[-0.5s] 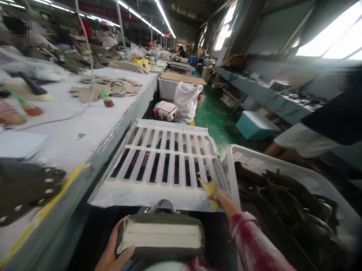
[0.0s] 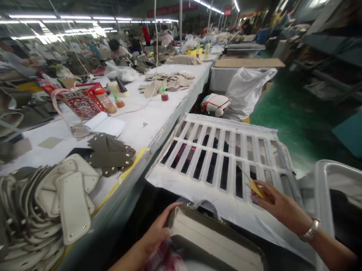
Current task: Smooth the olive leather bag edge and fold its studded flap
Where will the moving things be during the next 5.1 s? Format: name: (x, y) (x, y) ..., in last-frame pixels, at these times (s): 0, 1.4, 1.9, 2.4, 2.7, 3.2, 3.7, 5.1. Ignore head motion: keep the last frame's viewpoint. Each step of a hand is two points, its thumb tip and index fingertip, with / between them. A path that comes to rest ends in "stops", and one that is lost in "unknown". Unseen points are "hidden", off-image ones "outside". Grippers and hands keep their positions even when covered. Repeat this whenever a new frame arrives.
yellow plastic scraper: (256, 189) (185, 197) (186, 199) (192, 203) (201, 213) (248, 267) outside (166, 263)
right hand: (254, 198)/(254, 184) (165, 203)/(175, 203) (167, 206)/(175, 206) (171, 204)/(179, 208) (183, 208)/(186, 212) (229, 235)/(233, 244) outside (168, 244)/(160, 254)

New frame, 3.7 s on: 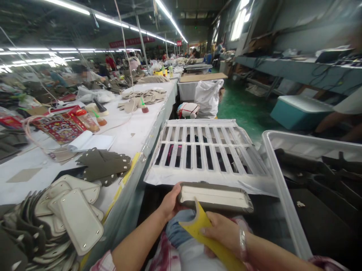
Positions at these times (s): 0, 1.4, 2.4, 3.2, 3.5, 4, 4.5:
yellow plastic scraper: (210, 238) (183, 226) hidden (185, 217) (187, 217) (186, 224) hidden
left hand: (181, 187)/(185, 184) (166, 189)/(179, 183) (178, 188)/(183, 183) (180, 186)/(185, 184) (180, 188)/(184, 185) (197, 185)/(192, 186) (199, 179)/(190, 181)
right hand: (200, 229)/(200, 224) (180, 214)/(176, 226) unknown

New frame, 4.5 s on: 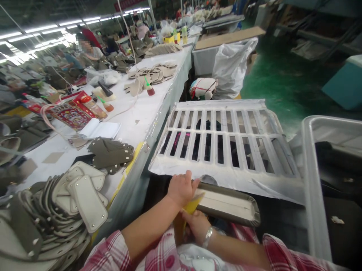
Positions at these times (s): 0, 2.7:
olive leather bag with cream base: (222, 205) (209, 206)
left hand: (200, 181)/(191, 180) (177, 197)/(178, 184)

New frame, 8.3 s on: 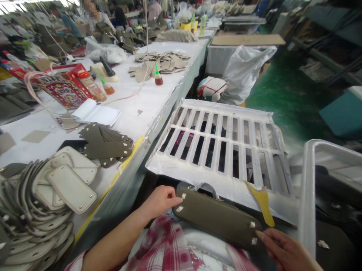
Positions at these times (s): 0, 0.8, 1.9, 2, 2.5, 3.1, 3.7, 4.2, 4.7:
olive leather bag with cream base: (212, 196) (212, 196) (214, 201) (215, 201) (217, 199) (218, 199) (207, 194) (202, 193) (212, 200)
olive studded leather flap: (218, 218) (217, 219) (210, 219) (211, 218) (212, 217) (214, 220) (215, 219) stops
left hand: (182, 200)/(172, 204) (181, 201)/(171, 204) (247, 249)/(253, 222) (247, 247)/(254, 222) (249, 244)/(252, 223) (249, 256)/(253, 241) (193, 211)/(192, 200) (179, 200)/(172, 204) (179, 200)/(172, 203)
right hand: (256, 232)/(265, 249) (255, 231)/(266, 247) (260, 237)/(267, 252) (261, 238)/(267, 251) (262, 237)/(268, 250) (261, 232)/(266, 240) (213, 235)/(216, 200) (202, 226)/(203, 197) (180, 214)/(185, 189)

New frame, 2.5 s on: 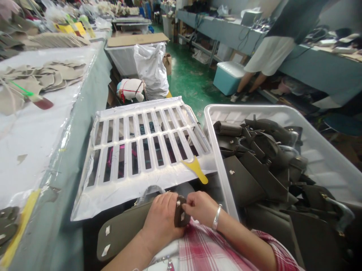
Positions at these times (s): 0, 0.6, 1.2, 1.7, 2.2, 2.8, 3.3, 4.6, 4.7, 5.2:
olive leather bag with cream base: (144, 202) (144, 202) (131, 205) (131, 206) (139, 207) (140, 203) (142, 201) (134, 203) (135, 200) (147, 199)
olive studded leather flap: (143, 224) (145, 225) (146, 224) (149, 221) (147, 221) (149, 216) (150, 216) (142, 222) (143, 219) (153, 220)
left hand: (180, 219)/(179, 199) (177, 233)/(177, 217) (115, 239)/(112, 227) (102, 237)/(98, 247) (101, 237)/(97, 245) (104, 239)/(97, 247) (105, 239)/(103, 231) (100, 243)/(105, 224) (99, 244)/(104, 222) (118, 264)/(118, 211)
right hand: (186, 206)/(192, 212) (181, 203)/(191, 205) (151, 239)/(139, 205) (140, 239)/(136, 208) (113, 248)/(111, 217) (117, 247)/(110, 218) (116, 251)/(111, 216) (113, 232)/(113, 220) (117, 233)/(116, 212) (136, 249)/(125, 216)

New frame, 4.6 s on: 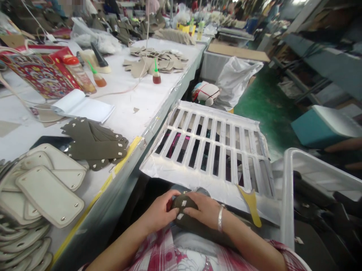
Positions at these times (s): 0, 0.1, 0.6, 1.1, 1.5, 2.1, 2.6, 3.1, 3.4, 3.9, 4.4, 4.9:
olive leather bag with cream base: (206, 197) (209, 196) (215, 202) (218, 203) (216, 202) (215, 205) (215, 206) (214, 206) (215, 206) (214, 203) (220, 207) (219, 208)
olive studded leather flap: (210, 220) (212, 218) (217, 224) (217, 223) (216, 223) (214, 221) (216, 223) (216, 224) (217, 224) (217, 222) (220, 227) (218, 228)
left hand: (177, 209)/(181, 197) (177, 210)/(181, 195) (184, 237)/(191, 194) (185, 234)/(190, 195) (183, 229)/(189, 194) (181, 226)/(188, 193) (178, 225)/(176, 204) (172, 214)/(173, 213) (178, 208)/(172, 212) (177, 209)/(174, 205) (174, 186)/(173, 178) (211, 220)/(208, 197)
right hand: (187, 209)/(183, 197) (189, 212)/(187, 192) (201, 238)/(197, 203) (188, 232)/(191, 198) (188, 232)/(188, 196) (185, 223)/(184, 195) (186, 224)/(185, 197) (179, 219)/(184, 194) (180, 219)/(184, 195) (183, 214)/(185, 194) (241, 193)/(237, 179) (232, 204)/(231, 193)

